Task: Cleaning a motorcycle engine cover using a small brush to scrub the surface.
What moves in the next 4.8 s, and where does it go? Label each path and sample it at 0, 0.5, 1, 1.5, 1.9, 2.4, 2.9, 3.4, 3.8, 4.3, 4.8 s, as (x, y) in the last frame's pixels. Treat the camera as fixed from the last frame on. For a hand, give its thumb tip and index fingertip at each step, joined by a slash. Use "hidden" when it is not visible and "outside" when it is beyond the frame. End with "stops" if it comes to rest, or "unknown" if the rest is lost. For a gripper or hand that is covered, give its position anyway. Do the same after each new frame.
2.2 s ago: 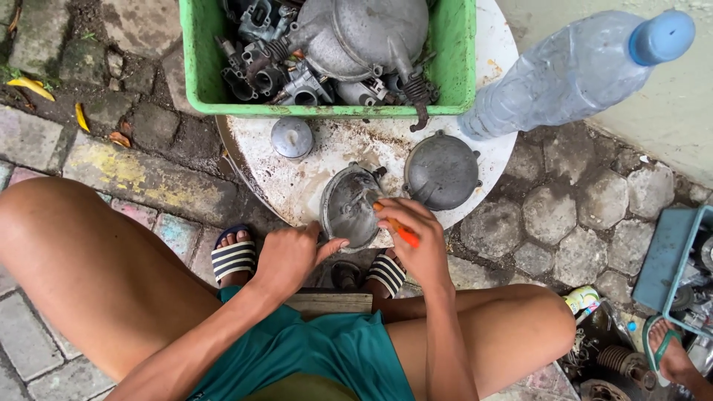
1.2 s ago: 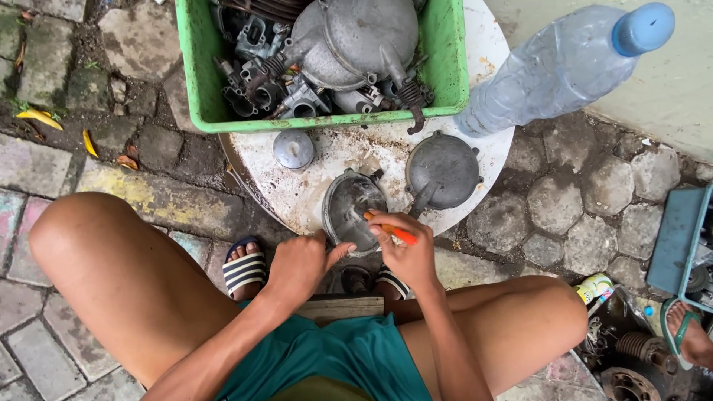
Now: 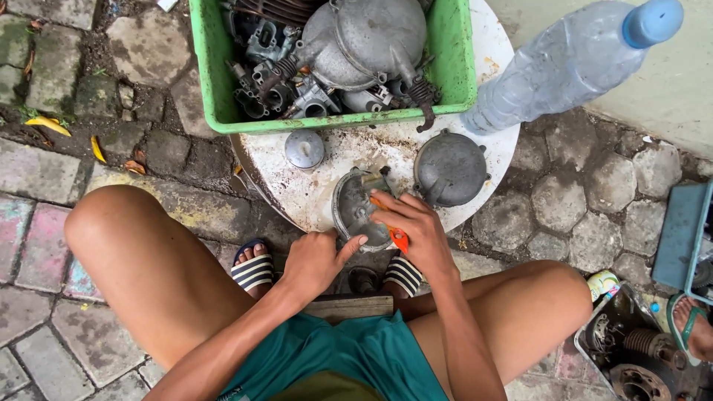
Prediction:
small orange-handled brush: (384, 212) (385, 208) (399, 219) (394, 230) (391, 218) (380, 230) (402, 193) (375, 213) (386, 214) (410, 200) (388, 209)
left hand: (363, 241)/(334, 255) (365, 242)/(335, 257) (363, 241)/(336, 258) (363, 242)/(335, 255) (367, 252)/(339, 271) (365, 254)/(336, 279) (357, 251)/(343, 270) (364, 250)/(343, 267) (377, 249)/(351, 271) (370, 255)/(349, 273) (377, 254)/(352, 274)
right hand: (389, 217)/(373, 223) (390, 216)/(372, 220) (413, 236)/(382, 226) (404, 242)/(380, 238) (385, 229)/(375, 220) (368, 228)/(362, 211) (392, 199)/(386, 186) (369, 220)/(357, 209) (375, 221)/(367, 214) (395, 193)/(390, 186) (380, 211)/(370, 195)

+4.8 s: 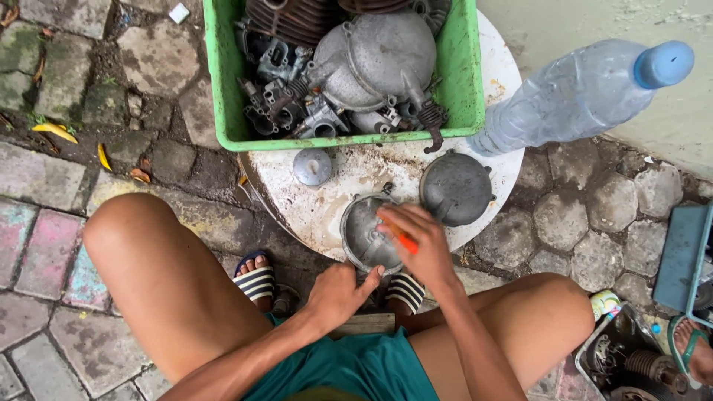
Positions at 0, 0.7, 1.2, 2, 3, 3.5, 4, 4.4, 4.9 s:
right hand: (385, 231)/(376, 214) (384, 228)/(380, 215) (367, 237)/(362, 226) (388, 222)/(382, 217) (382, 226)/(378, 218) (387, 222)/(384, 216) (373, 231)/(369, 219) (377, 232)/(371, 221) (388, 220)/(382, 212)

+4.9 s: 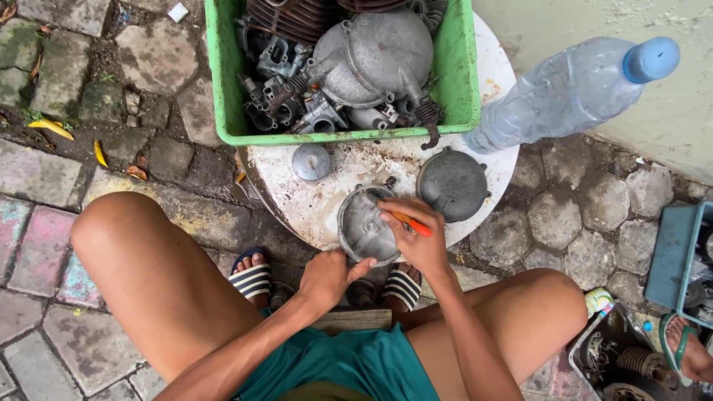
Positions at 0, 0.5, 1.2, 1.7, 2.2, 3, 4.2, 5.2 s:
small orange-handled brush: (399, 215) (400, 214) (394, 218) (394, 223) (384, 225) (394, 228) (415, 215) (394, 223)
left hand: (374, 264)/(344, 274) (373, 263)/(342, 271) (371, 266)/(346, 274) (369, 266)/(344, 270) (372, 263)/(342, 274) (370, 261)/(342, 268) (368, 259)/(335, 257) (367, 259)/(334, 262)
right hand: (386, 213)/(380, 205) (390, 216)/(385, 209) (376, 220)/(373, 215) (373, 221)/(371, 214) (369, 230)/(363, 221) (381, 229)/(376, 230) (401, 211)/(399, 205) (382, 224)/(381, 221)

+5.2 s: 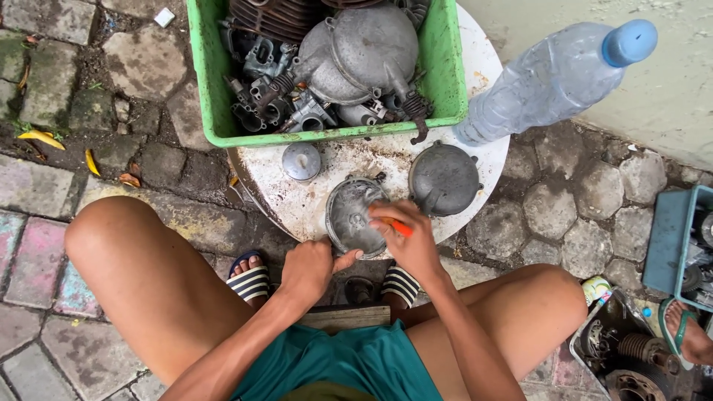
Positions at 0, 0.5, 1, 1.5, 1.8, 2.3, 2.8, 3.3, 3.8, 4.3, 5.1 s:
small orange-handled brush: (385, 219) (374, 227) (373, 227) (373, 223) (379, 218) (370, 223) (370, 226) (376, 218) (381, 210) (386, 209) (381, 212)
left hand: (360, 257)/(327, 261) (362, 256)/(329, 260) (363, 256)/(330, 258) (363, 253)/(329, 260) (362, 254)/(330, 262) (361, 256)/(335, 275) stops
right hand: (373, 221)/(372, 218) (364, 229)/(359, 228) (369, 226)/(363, 224) (365, 222)/(359, 223) (368, 213)/(363, 213) (354, 226)/(349, 216) (351, 227)/(346, 219) (359, 219)/(361, 221) (362, 208)/(361, 205) (369, 205)/(365, 200) (362, 210)/(359, 206)

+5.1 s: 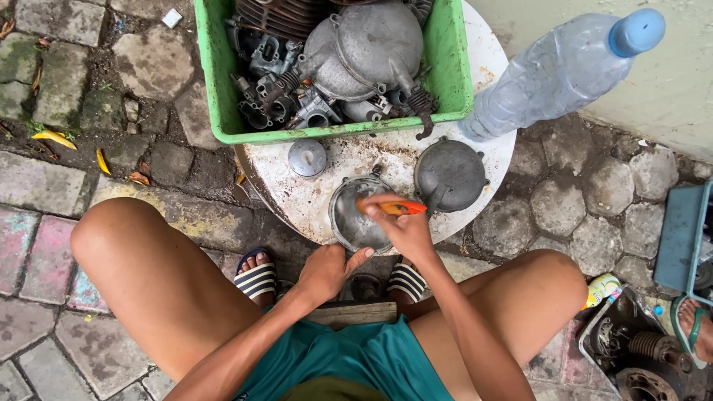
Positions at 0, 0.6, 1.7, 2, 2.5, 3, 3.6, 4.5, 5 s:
right hand: (368, 206)/(365, 202) (365, 208)/(359, 208) (367, 215)/(359, 215) (380, 206)/(375, 207) (370, 200)/(365, 198) (369, 209)/(365, 210) (370, 198)/(368, 197) (373, 206)/(371, 207) (364, 212)/(357, 212)

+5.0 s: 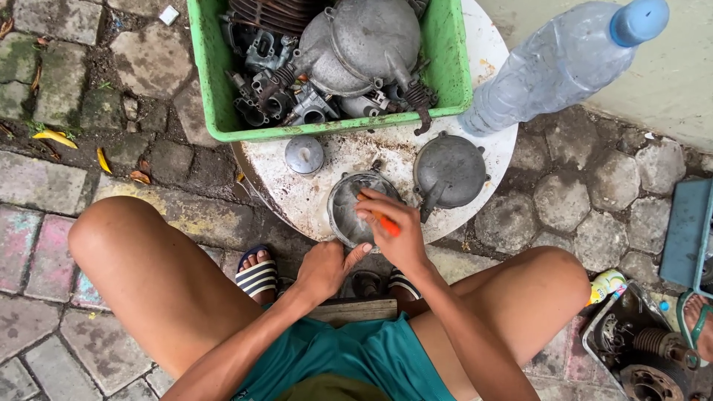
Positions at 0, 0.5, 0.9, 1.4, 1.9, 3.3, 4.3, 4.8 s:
small orange-handled brush: (375, 213) (398, 214) (396, 221) (396, 215) (403, 214) (385, 225) (403, 210) (399, 229)
right hand: (362, 210)/(354, 209) (384, 214)/(384, 223) (377, 216)/(378, 227) (384, 208)/(387, 228) (391, 212)/(393, 227) (377, 230)/(369, 213) (392, 213)/(384, 205) (412, 234)/(384, 238)

